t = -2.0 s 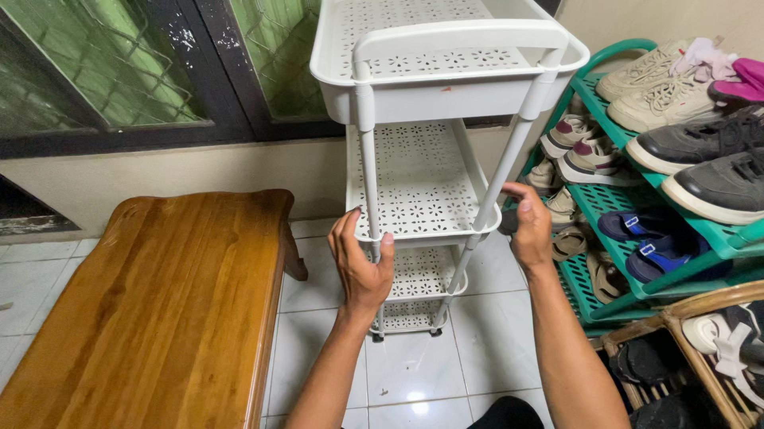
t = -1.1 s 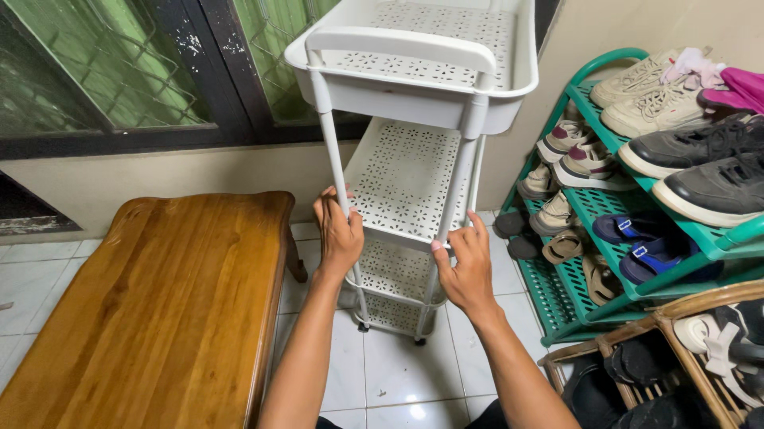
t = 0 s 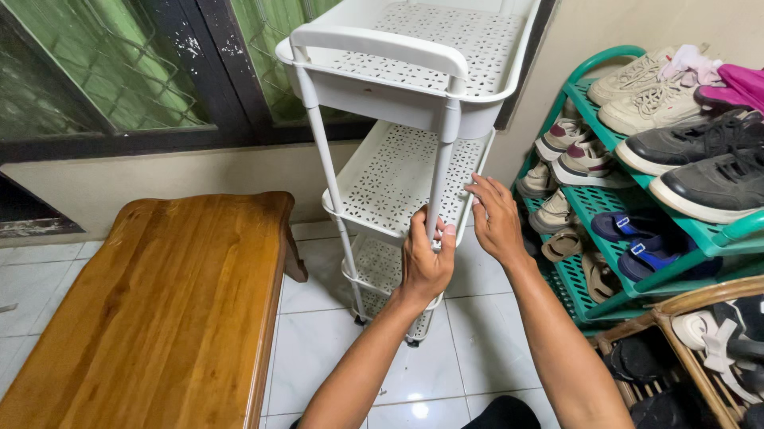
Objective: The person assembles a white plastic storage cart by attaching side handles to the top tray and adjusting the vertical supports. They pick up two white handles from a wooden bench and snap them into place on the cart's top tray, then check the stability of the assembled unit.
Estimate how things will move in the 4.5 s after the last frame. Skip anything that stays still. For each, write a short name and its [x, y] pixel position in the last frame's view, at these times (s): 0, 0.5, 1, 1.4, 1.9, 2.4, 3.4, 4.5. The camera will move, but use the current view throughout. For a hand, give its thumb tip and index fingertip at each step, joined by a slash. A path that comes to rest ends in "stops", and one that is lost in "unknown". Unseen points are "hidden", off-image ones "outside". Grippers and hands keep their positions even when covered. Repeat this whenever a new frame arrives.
left hand: [454, 230]/[434, 207] [441, 219]/[424, 220] [380, 206]/[372, 219] [346, 188]/[345, 199] [363, 195]/[342, 195] [350, 190]/[331, 191] [292, 40]/[297, 53] [284, 58]/[303, 68]
right hand: [476, 203]/[468, 188] [468, 214]/[465, 199] [440, 228]/[440, 215] [417, 242]/[418, 221] [521, 160]/[543, 145] [524, 184]/[518, 185] [528, 185]/[524, 186] [429, 89]/[445, 78]

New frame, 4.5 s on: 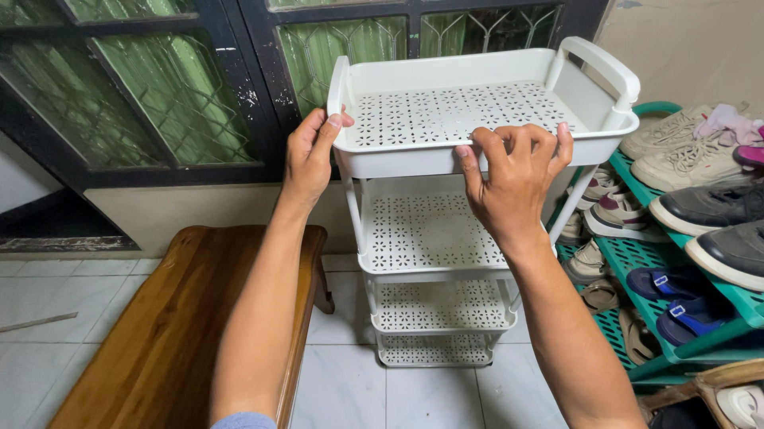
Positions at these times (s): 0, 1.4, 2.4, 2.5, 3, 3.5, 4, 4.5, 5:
left hand: [336, 117]/[351, 123] [366, 53]/[344, 45] [331, 109]/[329, 87] [329, 110]/[328, 90] [334, 114]/[341, 87] [349, 26]/[337, 9] [358, 66]/[349, 63] [358, 44]/[337, 30] [332, 112]/[332, 120]

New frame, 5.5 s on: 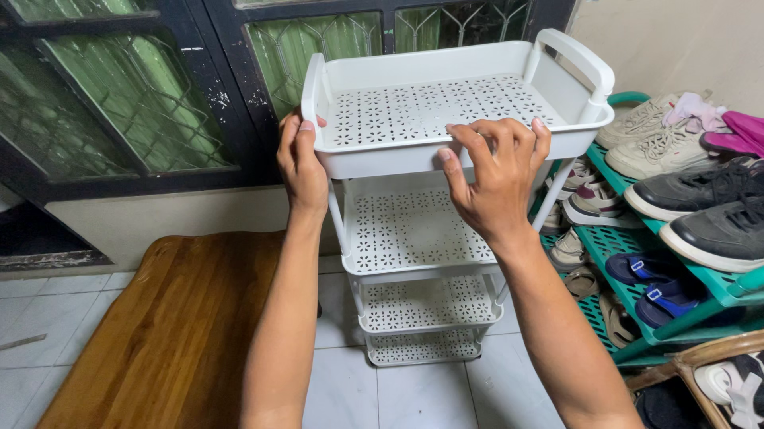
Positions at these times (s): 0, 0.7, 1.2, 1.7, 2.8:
left hand: [305, 126]/[322, 128] [301, 128]/[320, 122] [300, 125]/[316, 123] [447, 165]/[423, 125] [467, 169]/[429, 143]
right hand: [444, 151]/[455, 134] [613, 72]/[582, 98] [614, 79]/[592, 107] [616, 77]/[592, 105] [561, 35]/[545, 25]

